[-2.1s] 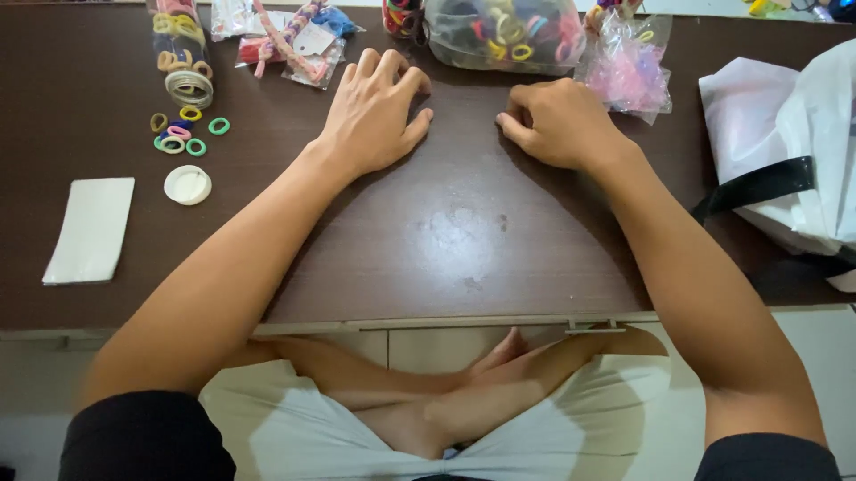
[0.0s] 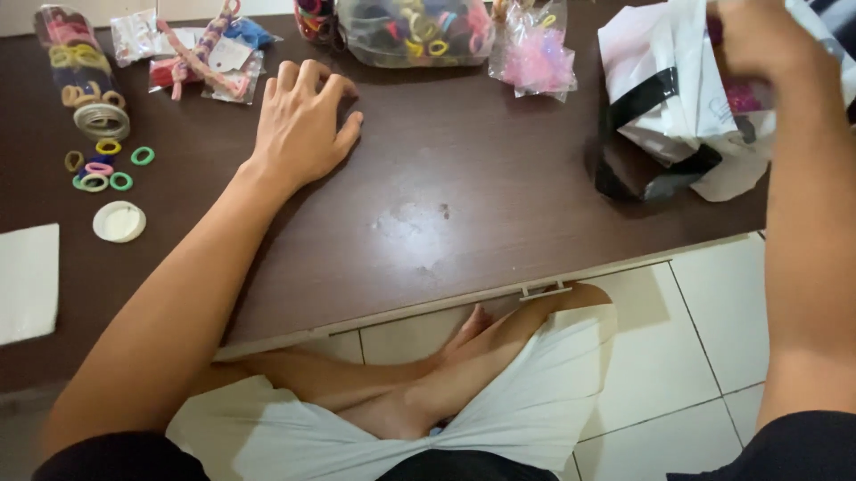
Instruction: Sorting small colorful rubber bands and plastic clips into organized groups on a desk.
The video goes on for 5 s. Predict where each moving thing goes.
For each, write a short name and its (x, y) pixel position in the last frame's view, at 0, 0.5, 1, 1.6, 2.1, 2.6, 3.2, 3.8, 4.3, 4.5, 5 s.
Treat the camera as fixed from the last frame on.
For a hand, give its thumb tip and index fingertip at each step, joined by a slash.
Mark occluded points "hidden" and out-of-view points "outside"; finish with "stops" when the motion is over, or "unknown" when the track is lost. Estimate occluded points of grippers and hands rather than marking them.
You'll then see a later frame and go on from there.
bunch of small multicolored rubber bands: hidden (740, 36) (738, 19) (484, 95) (475, 112) (493, 118) (511, 120) (477, 125) (477, 125) (477, 125) (450, 136)
clear plastic packet of pink items: (535, 56) (535, 56) (535, 56) (535, 56) (535, 56) (530, 61) (537, 58) (540, 63) (534, 68) (559, 61) (559, 61)
left hand: (355, 113)/(344, 91) (358, 111)/(349, 91) (356, 113)/(345, 92) (361, 114)/(350, 91) (389, 123)/(376, 94) (462, 100)/(430, 65) (525, 94)/(501, 70) (423, 142)/(391, 103) (436, 70)/(446, 45) (350, 109)/(335, 74) (125, 225)/(46, 171)
right hand: (787, 51)/(800, 45) (751, 46)/(768, 47) (729, 38)/(723, 40) (500, 110)/(487, 72) (486, 129)/(476, 72) (532, 78)/(516, 48) (567, 61)/(544, 49) (551, 81)/(535, 62) (516, 50)/(529, 45) (422, 152)/(430, 97) (454, 141)/(450, 98)

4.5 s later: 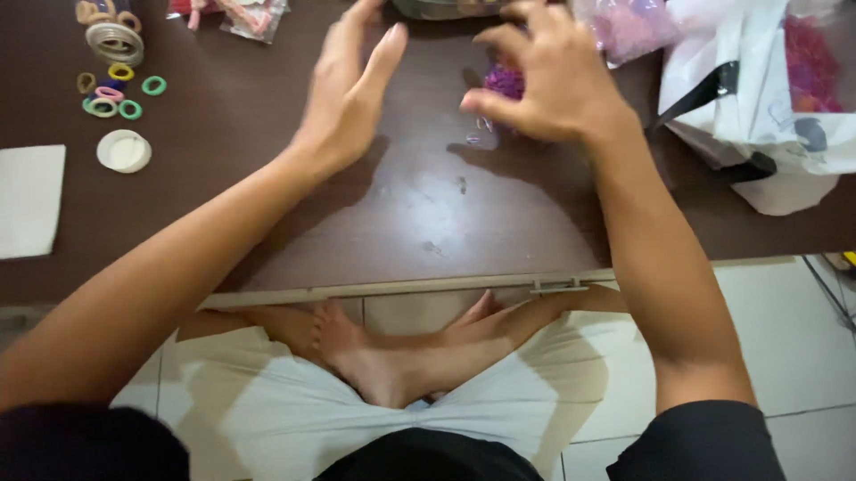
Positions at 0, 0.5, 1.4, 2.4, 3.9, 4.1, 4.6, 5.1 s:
bunch of small multicolored rubber bands: (506, 86) (498, 88) (509, 80) (537, 94) (542, 84) (557, 95) (505, 87) (538, 72)
left hand: (393, 43)/(379, 0) (144, 151)/(60, 81) (439, 103)/(407, 95) (442, 290)/(449, 246) (537, 353)/(587, 346) (526, 107)/(551, 71) (447, 102)/(449, 81) (448, 113)/(453, 90)
right hand: (466, 104)/(483, 40) (501, 96)/(503, 44) (528, 89)/(523, 65) (538, 53)/(538, 28) (545, 63)/(546, 42) (519, 80)/(527, 39) (480, 151)/(483, 78) (542, 123)/(559, 60)

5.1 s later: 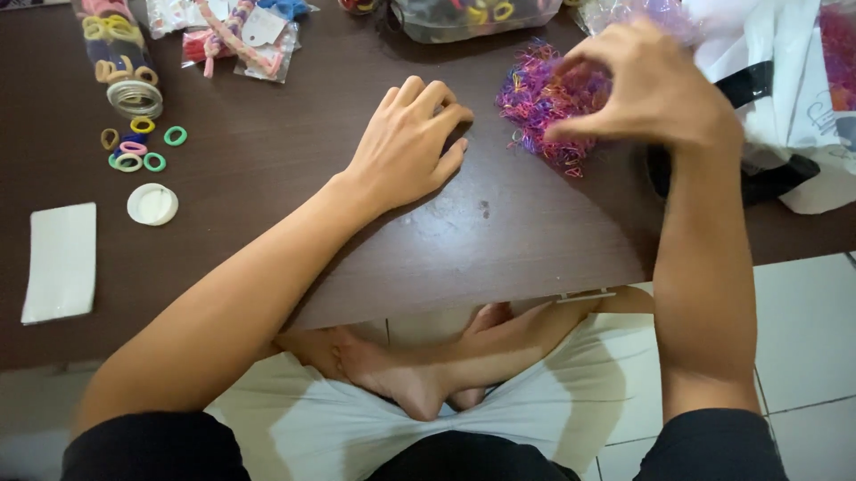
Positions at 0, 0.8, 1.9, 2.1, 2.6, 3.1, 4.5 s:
bunch of small multicolored rubber bands: (551, 104) (543, 116) (584, 120) (568, 126) (519, 123) stops
left hand: (462, 138)/(465, 116) (459, 141)/(461, 106) (536, 123)/(517, 51) (436, 117)/(431, 51) (369, 86)/(372, 46) (379, 99)/(384, 68) (410, 142)/(407, 137)
right hand: (551, 141)/(564, 80) (524, 69)/(543, 44) (588, 72)/(579, 61) (539, 126)/(532, 102) (528, 147)/(520, 116) (535, 118)/(532, 114) (441, 142)/(438, 133)

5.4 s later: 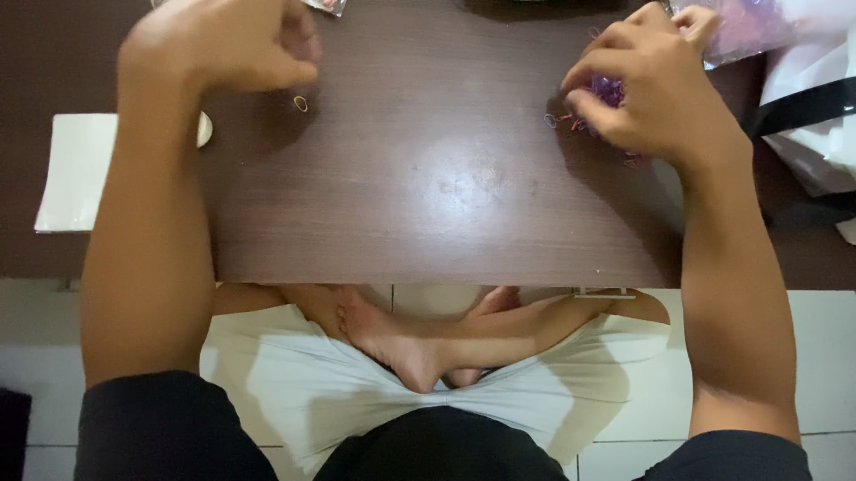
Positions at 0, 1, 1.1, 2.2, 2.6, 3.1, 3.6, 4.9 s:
bunch of small multicolored rubber bands: (610, 96) (610, 96) (610, 96) (610, 96) (610, 96) (610, 96) (610, 96) (629, 97)
small blue rubber band: (550, 120) (499, 114) (418, 28) stops
small red rubber band: hidden hidden hidden (564, 118) (566, 120) (536, 74) (532, 72) (514, 32)
left hand: (296, 80)/(302, 58) (479, 130)/(486, 109) (473, 115)/(479, 98) (439, 72)/(407, 28) (416, 50)/(391, 32) (440, 75)/(428, 30) (446, 82)/(436, 37) (425, 81)/(429, 28)
right hand: (575, 95)/(573, 91) (512, 114)/(509, 109) (520, 106)/(512, 104) (581, 120)/(579, 113) (589, 112)/(583, 120) (539, 60)/(544, 64) (563, 78)/(545, 82) (617, 70)/(625, 36)

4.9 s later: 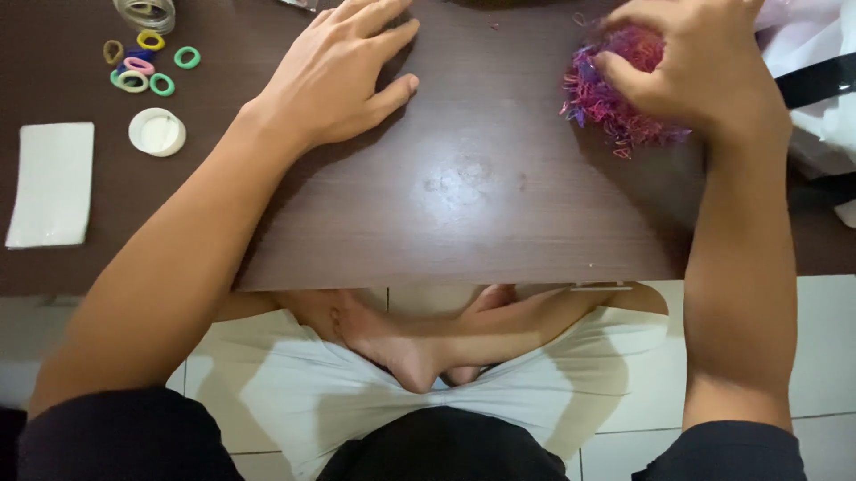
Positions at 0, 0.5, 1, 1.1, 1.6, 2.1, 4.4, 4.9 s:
bunch of small multicolored rubber bands: (618, 88) (620, 86) (596, 93) stops
small pink rubber band: hidden (565, 105) (562, 111) (562, 110) (563, 105) (520, 103) (520, 103) hidden
small purple rubber band: hidden hidden hidden hidden hidden hidden (561, 37) (493, 95)
left hand: (409, 79)/(411, 24) (410, 82)/(408, 17) (400, 69)/outside (395, 53)/(369, 25) (377, 34)/(340, 23) (384, 42)/(352, 14) unknown
right hand: (607, 60)/(613, 25) (608, 60)/(617, 19) (574, 106)/(580, 106) (576, 108)/(581, 106) (577, 112)/(579, 98) (543, 82)/(538, 72) (566, 50)/(569, 35) (501, 105)/(506, 97)

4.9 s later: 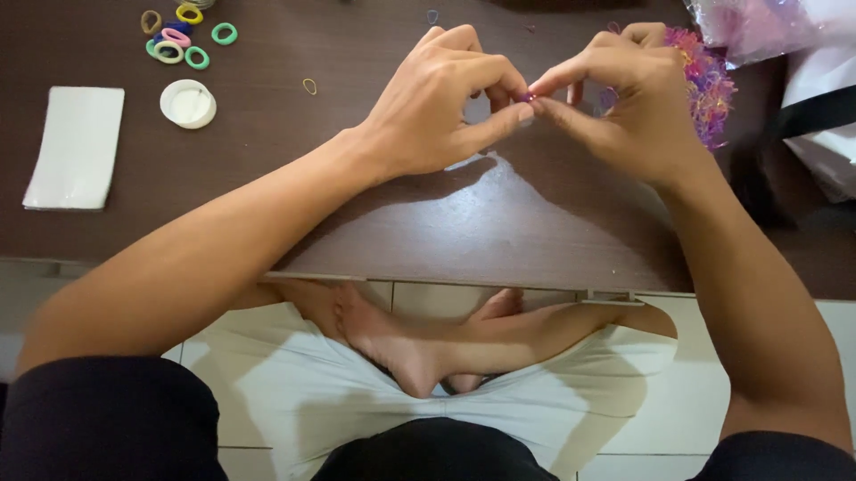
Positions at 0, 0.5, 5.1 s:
small purple rubber band: (527, 98) (538, 94) (412, 144)
left hand: (526, 108)/(518, 105) (524, 100)/(518, 99) (400, 16)/(411, 10)
right hand: (531, 108)/(538, 100) (543, 92)/(547, 90) (630, 12)/(649, 14)

